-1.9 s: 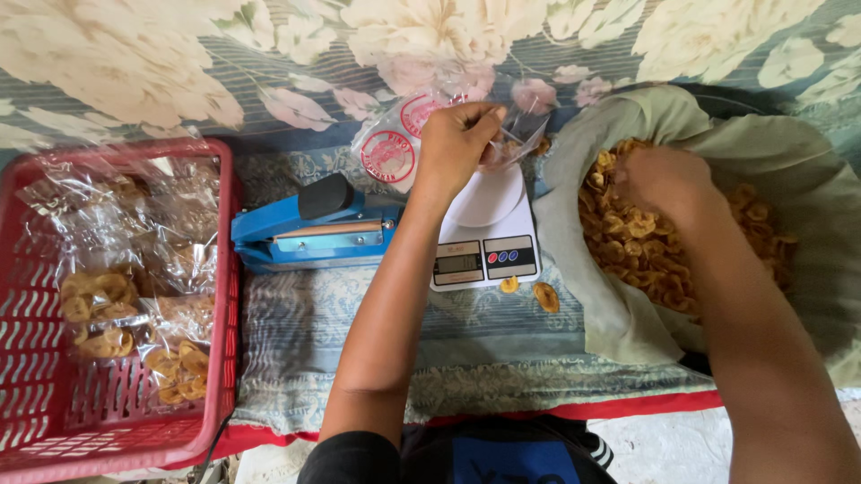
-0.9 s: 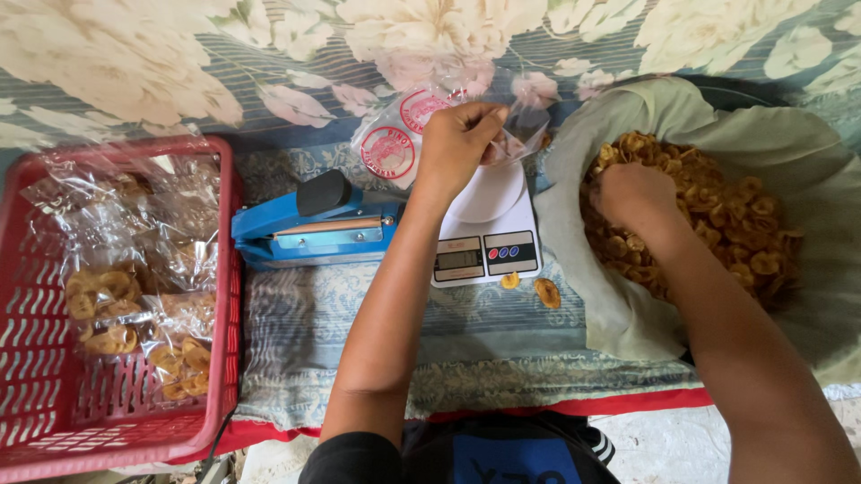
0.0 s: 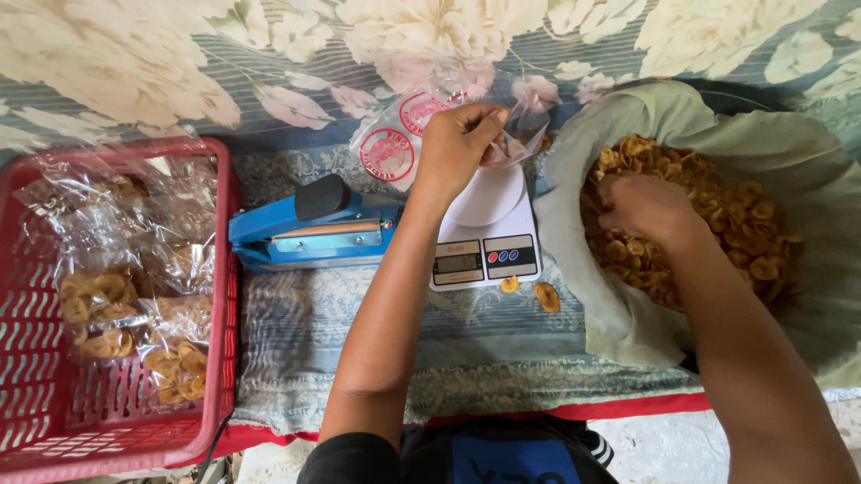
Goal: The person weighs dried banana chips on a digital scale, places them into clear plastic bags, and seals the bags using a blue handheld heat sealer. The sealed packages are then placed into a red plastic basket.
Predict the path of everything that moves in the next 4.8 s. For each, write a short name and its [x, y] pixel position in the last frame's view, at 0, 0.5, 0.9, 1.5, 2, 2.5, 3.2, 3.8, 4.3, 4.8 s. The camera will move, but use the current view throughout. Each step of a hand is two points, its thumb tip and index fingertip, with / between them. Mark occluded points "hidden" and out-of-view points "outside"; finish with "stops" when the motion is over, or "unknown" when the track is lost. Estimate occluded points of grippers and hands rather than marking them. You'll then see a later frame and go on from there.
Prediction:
clear plastic bag: [518, 134] [514, 134] [507, 141] [481, 134] [492, 143] [487, 136] [483, 169] [480, 174] stops
handful of banana chips: hidden [616, 176] [507, 109] [481, 141] [491, 164] [486, 150] [475, 153] [470, 159] stops
left hand: [500, 115]/[508, 122] [498, 115]/[504, 123] [490, 113]/[497, 118] [453, 104]/[460, 114] [471, 107]/[476, 114] [461, 122]/[457, 113] [476, 196]/[465, 195] [471, 200]/[458, 204] [459, 167]/[452, 160] [483, 225]/[454, 176]
right hand: [606, 223]/[605, 198] [603, 190]/[606, 180] [517, 121]/[519, 102] [507, 144]/[507, 126] [520, 117]/[521, 112] [524, 107]/[522, 109] [522, 211]/[515, 200] [503, 169]/[502, 151] [618, 217]/[613, 196] [622, 212]/[620, 203]

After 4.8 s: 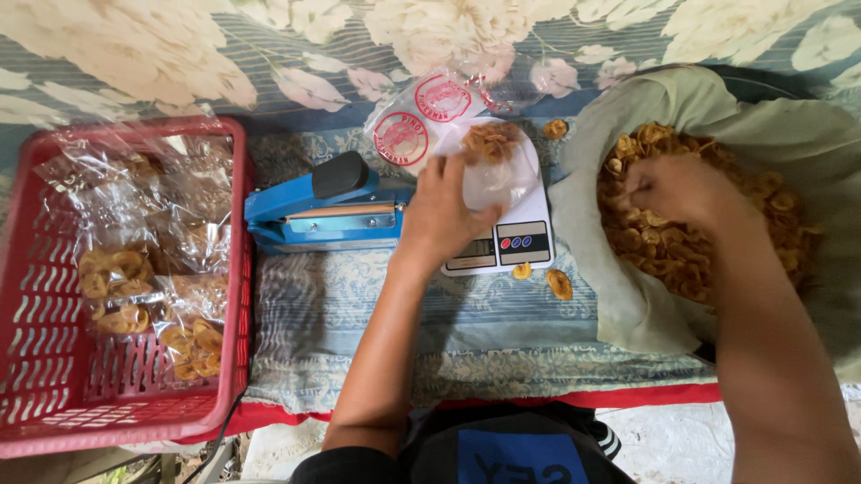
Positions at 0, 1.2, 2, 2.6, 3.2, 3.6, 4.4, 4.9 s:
clear plastic bag: [492, 159] [528, 132] [528, 138] [527, 140] [534, 142] [523, 145] [528, 141] [534, 143]
handful of banana chips: [490, 141] [523, 137] [523, 145] [523, 146] [527, 156] hidden hidden hidden
banana chip: hidden hidden hidden hidden [607, 123] [527, 150] [522, 152] [528, 156]
left hand: [494, 207]/[467, 156] [509, 119]/[505, 115] [504, 123]/[501, 120] [505, 124]/[502, 121] [514, 114]/[507, 119] [507, 107]/[504, 110] [509, 116]/[502, 112] [514, 119]/[504, 119]
right hand: [633, 201]/[631, 192] [622, 206]/[627, 185] [628, 185]/[624, 182] [617, 199]/[612, 183] [614, 132]/[613, 118] [529, 129]/[529, 106] [625, 209]/[628, 197] [606, 124]/[609, 114]

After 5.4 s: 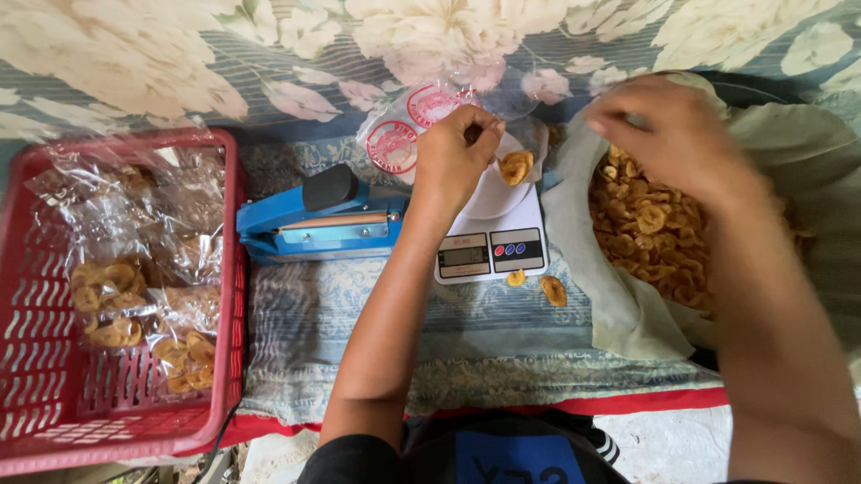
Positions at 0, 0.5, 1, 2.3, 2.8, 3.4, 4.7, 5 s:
banana chip: hidden hidden hidden [605, 150] [519, 162] hidden hidden hidden
small bunch of banana chips: hidden hidden hidden hidden hidden hidden [576, 140] [510, 149]
right hand: [596, 129]/[592, 117] [651, 201]/[655, 188] [540, 145]/[543, 132] [607, 155]/[606, 141] [599, 157]/[605, 154] [639, 243]/[631, 236] [582, 160]/[579, 137] [511, 152]/[507, 136]

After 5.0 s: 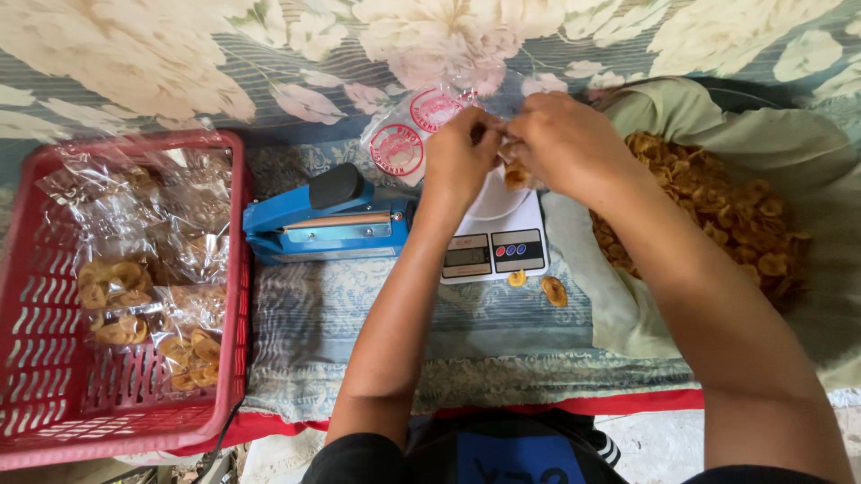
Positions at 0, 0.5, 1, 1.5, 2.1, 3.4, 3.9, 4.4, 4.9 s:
clear plastic bag: [513, 164] [504, 144] [507, 128] [505, 137] [478, 139] [483, 164] stops
left hand: [498, 128]/[497, 130] [474, 111]/[474, 123] [471, 100]/[465, 98] [479, 97]/[475, 93] [471, 98]/[469, 102] [469, 165]/[460, 152] [458, 157]/[453, 147] [459, 164]/[457, 160] [490, 187]/[458, 145]
right hand: [514, 151]/[510, 135] [527, 179]/[537, 150] [539, 145]/[541, 139] [534, 142]/[539, 133] [521, 157]/[516, 89] [580, 168]/[577, 139] [644, 173]/[643, 165] [637, 167]/[633, 163] [567, 185]/[568, 174]

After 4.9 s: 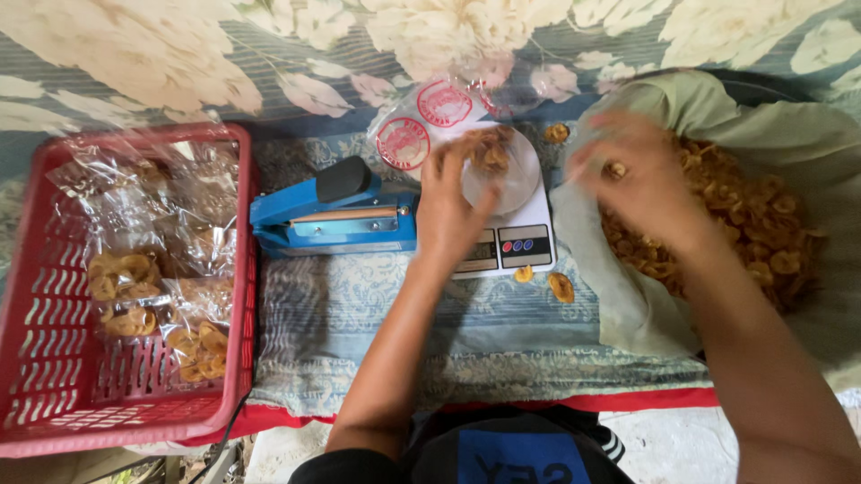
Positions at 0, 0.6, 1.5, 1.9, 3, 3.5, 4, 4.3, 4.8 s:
clear plastic bag: [494, 161] [519, 142] [503, 129] [513, 148] [517, 145] [515, 130] [505, 127] [485, 132] [488, 167]
left hand: [497, 180]/[466, 136] [485, 132]/[480, 121] [454, 153]/[467, 136] [457, 143]/[486, 129] [464, 140]/[478, 131] [474, 140]/[464, 123] [463, 127]/[472, 123] [459, 139]/[457, 133] [443, 187]/[460, 147]
right hand: [576, 180]/[578, 169] [552, 137]/[550, 133] [555, 93]/[548, 92] [582, 126]/[565, 119] [666, 172]/[685, 155] [560, 114]/[560, 114] [551, 125]/[555, 121] [520, 131]/[526, 121] [558, 190]/[527, 174]

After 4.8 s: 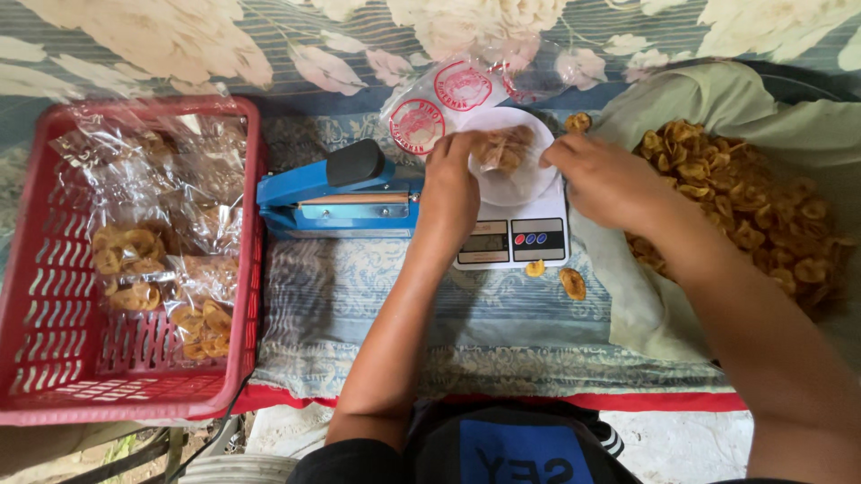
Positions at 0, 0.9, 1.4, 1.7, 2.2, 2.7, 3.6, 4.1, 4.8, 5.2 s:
clear plastic bag: [506, 156] [509, 159] [512, 151] [545, 114] [542, 123] [552, 140] [523, 186] [519, 130] [536, 116] [562, 112]
left hand: [458, 174]/[478, 134] [477, 166]/[483, 119] [517, 196]/[496, 149] [514, 125]/[511, 105] [515, 116]/[506, 97] [542, 177]/[545, 138] [504, 165]/[520, 156] [497, 133]/[502, 121] [497, 97]/[524, 102] [529, 121]/[527, 92]
right hand: [577, 184]/[546, 165] [628, 139]/[601, 121] [546, 169]/[551, 163] [575, 93]/[592, 86] [574, 110]/[598, 108] [565, 97]/[577, 83] [582, 125]/[585, 114] [564, 127]/[562, 106] [584, 103]/[578, 111] [592, 106]/[582, 103]

